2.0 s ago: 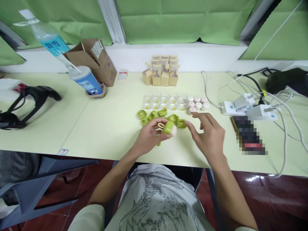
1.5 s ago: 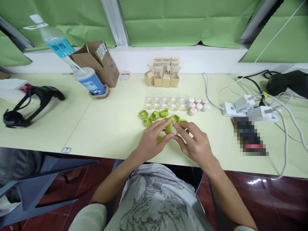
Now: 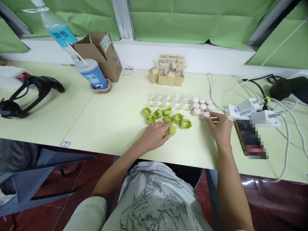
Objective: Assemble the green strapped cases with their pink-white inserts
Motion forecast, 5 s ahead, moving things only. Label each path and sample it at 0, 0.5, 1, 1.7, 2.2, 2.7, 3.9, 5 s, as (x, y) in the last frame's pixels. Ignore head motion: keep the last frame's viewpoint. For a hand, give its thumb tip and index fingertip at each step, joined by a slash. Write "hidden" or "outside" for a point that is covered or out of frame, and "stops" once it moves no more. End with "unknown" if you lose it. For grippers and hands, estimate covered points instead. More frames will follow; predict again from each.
green plastic case: (172, 130) (172, 137) stops
green plastic case: hidden hidden (162, 136) (175, 123) (171, 127) hidden (165, 126) (163, 126)
pink-white round insert: hidden hidden hidden (184, 126) (179, 132) (184, 128) (212, 116) (213, 114)
left hand: (170, 135)/(171, 124) (169, 141)/(172, 122) (164, 139)/(170, 129) (174, 129)/(177, 116) (170, 130)/(177, 118) (171, 128)/(180, 118) (159, 130)/(168, 129) (153, 143)/(156, 130)
right hand: (204, 113)/(207, 113) (201, 114)/(204, 110) (194, 119)/(190, 118) (181, 127)/(176, 118) (176, 131)/(172, 122) (175, 130)/(172, 122) (212, 117)/(212, 113) (212, 118)/(213, 117)

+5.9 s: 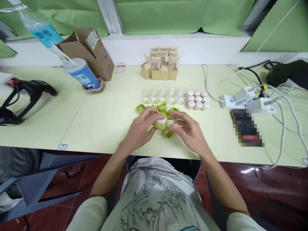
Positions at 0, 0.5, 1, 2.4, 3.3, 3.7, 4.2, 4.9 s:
green plastic case: (160, 126) (161, 121) hidden (169, 120) (169, 123) stops
pink-white round insert: (162, 121) (165, 121) (163, 123) (154, 110) (224, 108) (214, 103) (209, 112) (206, 111)
left hand: (154, 124)/(164, 119) (170, 128)/(171, 115) (168, 125)/(169, 119) (160, 115)/(156, 106) (158, 115)/(159, 108) (156, 115)/(158, 109) (159, 115)/(162, 110) (148, 112)/(152, 108)
right hand: (172, 124)/(170, 115) (170, 124)/(167, 115) (170, 125)/(165, 117) (171, 125)/(171, 117) (219, 109)/(222, 102) (211, 107)/(213, 102) (204, 114)/(211, 111) (210, 110)/(218, 109)

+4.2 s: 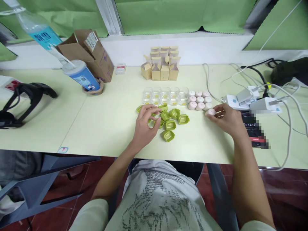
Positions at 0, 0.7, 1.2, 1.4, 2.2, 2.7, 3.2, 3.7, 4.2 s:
green plastic case: (144, 118) (144, 118) (145, 118) (145, 118) (168, 122) (170, 123) (170, 121) (170, 124) (170, 124)
left hand: (159, 117)/(162, 112) (148, 114)/(153, 110) (146, 119)/(148, 114) (141, 113)/(145, 114) (171, 131)/(169, 114) (171, 132)/(169, 113) (171, 132)/(169, 114) (171, 131)/(172, 115) (172, 134)/(172, 116)
right hand: (206, 115)/(213, 111) (212, 111)/(220, 109) (174, 128)/(170, 128) (178, 126)/(175, 126) (175, 125)/(173, 124) (174, 126)/(174, 124) (175, 123)/(167, 122) stops

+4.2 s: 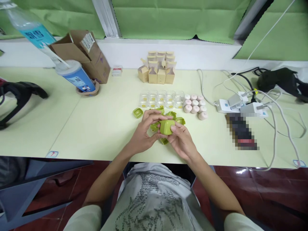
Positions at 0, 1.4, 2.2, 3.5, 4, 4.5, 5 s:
green plastic case: (167, 127) (141, 129) stops
green plastic case: (138, 113) (138, 113) (158, 125) (164, 124) (165, 125) (160, 121) (130, 124)
small yellow strap: hidden hidden (165, 126) (172, 125) (172, 126) hidden hidden
left hand: (169, 136)/(169, 119) (144, 128)/(136, 117) (164, 136)/(162, 118) (169, 136)/(165, 117) (171, 137)/(167, 118) (165, 132)/(161, 112) (131, 129)/(135, 121)
right hand: (170, 125)/(164, 123) (179, 131)/(177, 131) (165, 135)/(164, 122) (173, 127)/(172, 125) (169, 130)/(171, 117) (169, 121)/(164, 120) (210, 125)/(207, 126)

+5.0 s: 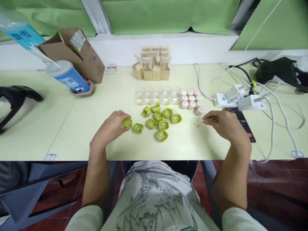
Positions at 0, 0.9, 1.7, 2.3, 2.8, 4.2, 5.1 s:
green plastic case: (138, 128) (138, 128) (134, 124) (132, 123) (141, 121) (149, 110) (149, 110)
green plastic case: (127, 123) (128, 126) (128, 127) hidden hidden (140, 109) (140, 109)
green plastic case: (146, 112) (146, 112) (145, 113) (165, 101) (174, 108) (179, 107) (160, 123)
left hand: (128, 127)/(131, 119) (130, 130)/(135, 119) (127, 131)/(134, 124) (129, 128)/(132, 126) (139, 124)/(140, 118) (138, 114)/(144, 111) (153, 124)/(157, 125)
right hand: (207, 121)/(204, 121) (176, 123)/(173, 123) (150, 111)/(146, 114) (167, 109)/(165, 109) (172, 116)/(175, 116) (178, 115)/(182, 111) (158, 134)/(157, 116)

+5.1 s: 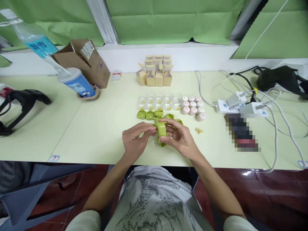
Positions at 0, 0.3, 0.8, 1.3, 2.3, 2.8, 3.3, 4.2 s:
green plastic case: (161, 129) (161, 133) (158, 137) (157, 145) (157, 148) (161, 141) (156, 131) (134, 131)
small yellow strap: (155, 127) hidden hidden hidden hidden hidden (201, 130) (200, 129)
left hand: (155, 129)/(158, 130) (162, 139)/(155, 136) (160, 146)/(160, 131) (160, 152)/(157, 141) (159, 155)/(161, 147) (160, 151)/(172, 144) (156, 137)/(163, 128) (134, 134)/(136, 133)
right hand: (160, 139)/(159, 121) (161, 144)/(156, 124) (159, 147)/(156, 146) (160, 146)/(158, 147) (158, 148)/(156, 146) (159, 153)/(158, 141) (203, 129)/(202, 131) (159, 135)/(159, 118)

